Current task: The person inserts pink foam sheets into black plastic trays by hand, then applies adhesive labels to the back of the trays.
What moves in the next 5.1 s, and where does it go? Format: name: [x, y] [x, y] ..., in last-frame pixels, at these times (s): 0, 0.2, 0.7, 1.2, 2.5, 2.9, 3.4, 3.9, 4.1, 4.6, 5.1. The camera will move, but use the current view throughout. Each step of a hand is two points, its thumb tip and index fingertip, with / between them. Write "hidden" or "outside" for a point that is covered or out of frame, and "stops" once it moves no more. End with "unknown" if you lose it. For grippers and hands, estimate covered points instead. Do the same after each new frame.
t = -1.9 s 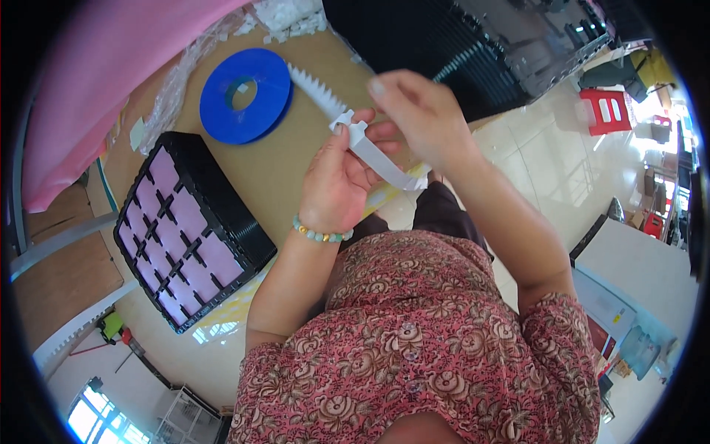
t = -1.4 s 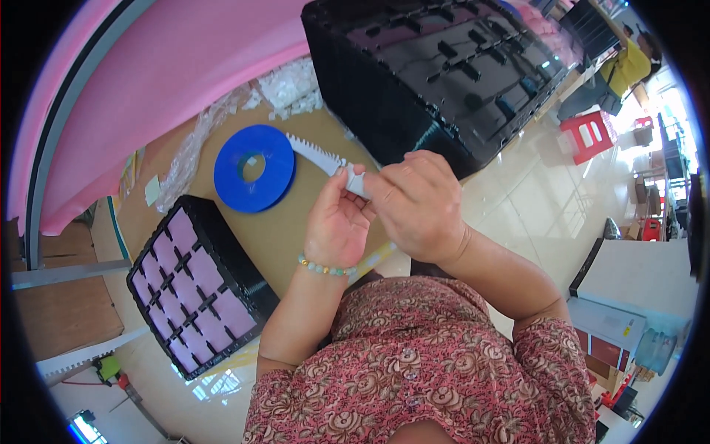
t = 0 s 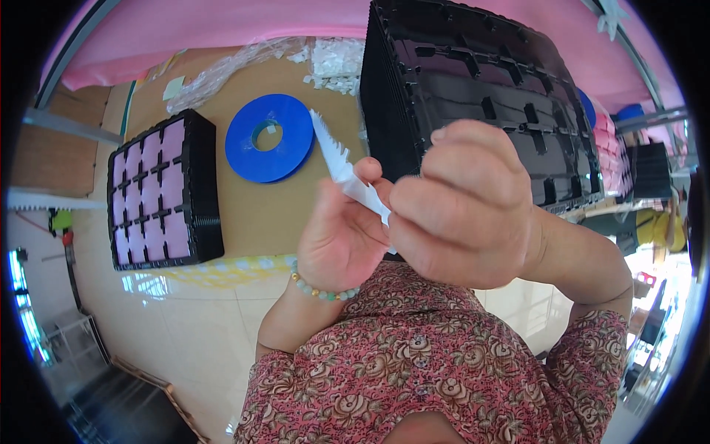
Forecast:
white label backing strip: [353, 185] [372, 181] [355, 177] [357, 195] [309, 142] [329, 167] [327, 170] [336, 163] [338, 159] [338, 186] [334, 195]
small white label: hidden [400, 182] [441, 75] [404, 26] hidden hidden hidden hidden hidden hidden hidden
small white label: hidden hidden hidden hidden [307, 177] [432, 0] [422, 25] stops
small white label: hidden hidden hidden hidden hidden [345, 175] [338, 174] [348, 169] [357, 171] [356, 205] [494, 161]
left hand: [315, 176]/[368, 165] [308, 178]/[362, 149] [301, 177]/[318, 155] [306, 188]/[328, 169] [268, 190]/[361, 133] [263, 186]/[338, 137] [255, 182]/[326, 134] [260, 159]/[336, 123] [257, 149]/[338, 118] [304, 159]/[355, 146] [297, 164]/[345, 155]
right hand: [407, 219]/[404, 217] [432, 187]/[433, 182] [454, 72]/[453, 64] [407, 23]/[410, 18] [334, 166]/[333, 162] outside [449, 23]/[437, 22] [455, 35]/[429, 26] [442, 69]/[428, 58] [377, 214]/[382, 197] [516, 167]/[522, 163]

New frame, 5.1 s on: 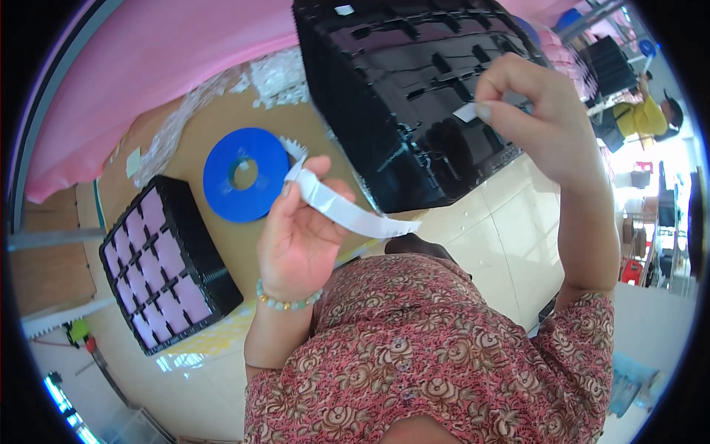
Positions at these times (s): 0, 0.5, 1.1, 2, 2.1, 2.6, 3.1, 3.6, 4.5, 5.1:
white label backing strip: [327, 202] [333, 201] [371, 159] [557, 92] [557, 90] [535, 74] [537, 75] [539, 84] [563, 58] [535, 79]
small white label: [466, 112] [448, 124] stops
left hand: [280, 187]/[323, 160] [283, 182]/[317, 156] [299, 145]/[363, 109] [557, 114]/[544, 112] [555, 106]/[544, 101] [528, 71]/[518, 75] [522, 64]/[508, 61] [525, 72]/[509, 59] [552, 54]/[537, 55] [525, 66]/[508, 58]
right hand: [489, 109]/[493, 104] [458, 108]/[463, 109] [461, 219]/[468, 141] [574, 94]/[568, 94] [573, 91]/[567, 90] [560, 84]/[556, 79] [560, 84]/[552, 81] [560, 96]/[552, 94] [594, 73]/[583, 52] [563, 97]/[548, 87]

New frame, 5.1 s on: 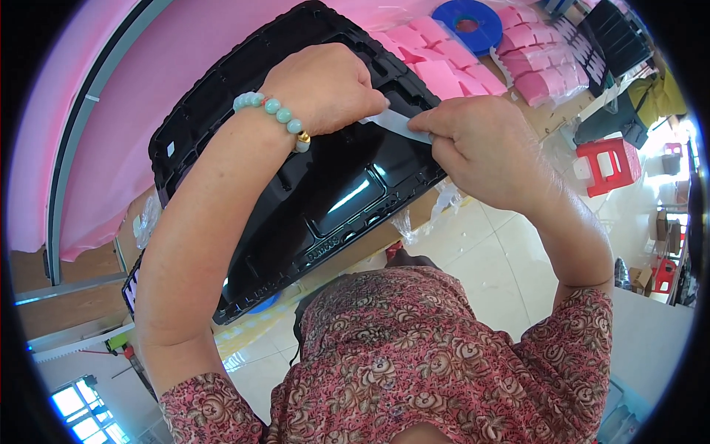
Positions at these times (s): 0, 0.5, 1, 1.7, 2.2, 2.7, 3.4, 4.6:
white label backing strip: [394, 122] [404, 121] [407, 125] [399, 78] [398, 145] [382, 369] [331, 360] [332, 354]
small white label: hidden hidden hidden [361, 77] [349, 150] hidden hidden hidden
left hand: [376, 106]/[348, 106] [389, 113]/[357, 98] [393, 115]/[359, 102] [367, 62]/[344, 85] [345, 173]/[348, 175] [332, 408]/[338, 402] [292, 397]/[302, 391] [300, 381]/[307, 377]
right hand: [449, 135]/[426, 124] [451, 138]/[428, 123] [445, 144]/[448, 143] [503, 103]/[469, 70] [486, 123]/[467, 106] [438, 130]/[436, 125] [430, 98]/[431, 100] [433, 119]/[425, 115]

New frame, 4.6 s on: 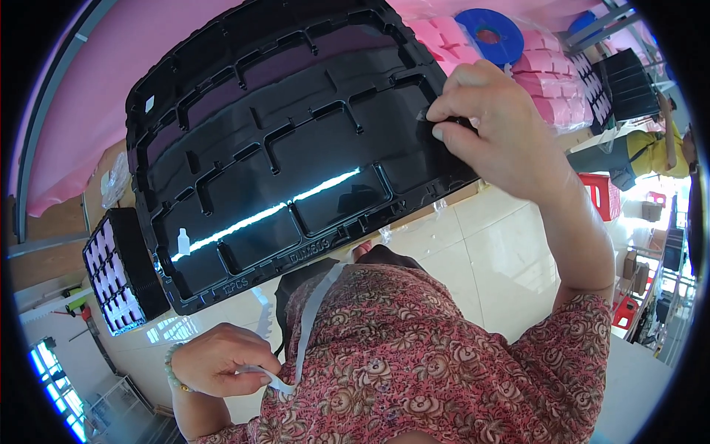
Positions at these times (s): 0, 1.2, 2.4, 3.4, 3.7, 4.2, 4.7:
white label backing strip: [301, 355] [291, 354] [271, 376] [286, 291] [255, 299] [208, 297] [197, 270]
small white label: hidden hidden hidden [229, 337] [200, 333] [150, 307] [128, 296]
left hand: [266, 382]/[273, 377] [260, 381]/[268, 377] [237, 386]/[245, 379] [217, 347]/[238, 334] [190, 349]/[201, 332] [149, 292]/[134, 296] [145, 278]/[130, 286]
right hand: [455, 126]/[446, 118] [474, 154]/[436, 129] [467, 186]/[442, 155] [260, 333]/[221, 318] [224, 344]/[175, 317] [169, 360]/[143, 345] [147, 304]/[124, 302]

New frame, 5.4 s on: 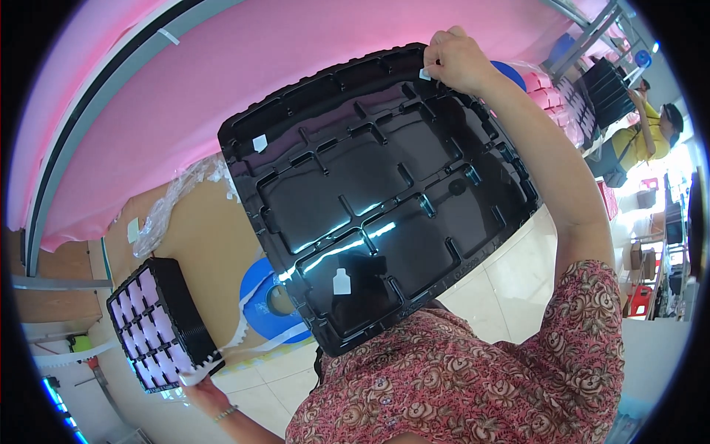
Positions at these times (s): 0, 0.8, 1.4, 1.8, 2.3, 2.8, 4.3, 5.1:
white label backing strip: [205, 369] [246, 293] stops
small white label: [342, 282] [342, 282] [342, 282] [342, 282] [347, 282] [345, 284] [270, 133] hidden
small white label: [425, 74] [421, 73] [441, 56] [516, 128] hidden hidden hidden hidden
left hand: [181, 375]/[181, 367] [247, 404]/[247, 403] [218, 387]/[201, 380] [194, 359]/[182, 351] [201, 333]/[193, 323] [205, 347]/[197, 340] [215, 348]/[211, 341] [226, 355]/[222, 348]
right hand: [432, 66]/[435, 66] [451, 68]/[432, 65] [447, 54]/[447, 51] [520, 128]/[523, 129] [371, 259]/[359, 253] [372, 269]/[367, 265] [284, 121]/[291, 120] [274, 128]/[279, 122]

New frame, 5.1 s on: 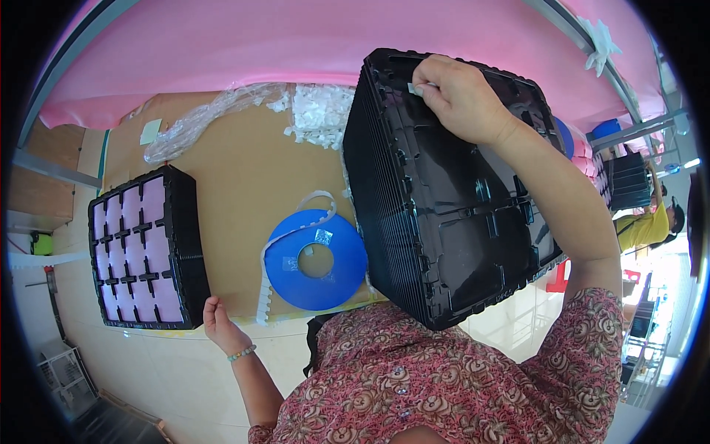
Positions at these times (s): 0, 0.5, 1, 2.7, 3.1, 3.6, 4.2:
small white label: [415, 89] [413, 87] [417, 94] [411, 91] [385, 18] hidden hidden
left hand: [218, 306]/[216, 296] [223, 319]/[220, 311] [226, 326]/[220, 317] [231, 314]/[227, 305] [235, 326]/[231, 319] [244, 346]/[239, 339] [176, 327]/[168, 306]
right hand: [419, 87]/[422, 84] [421, 80]/[421, 81] [422, 90]/[423, 92] [421, 91]/[421, 88] [399, 17]/[393, 14] [379, 23]/[383, 14] [549, 58]/[544, 56]

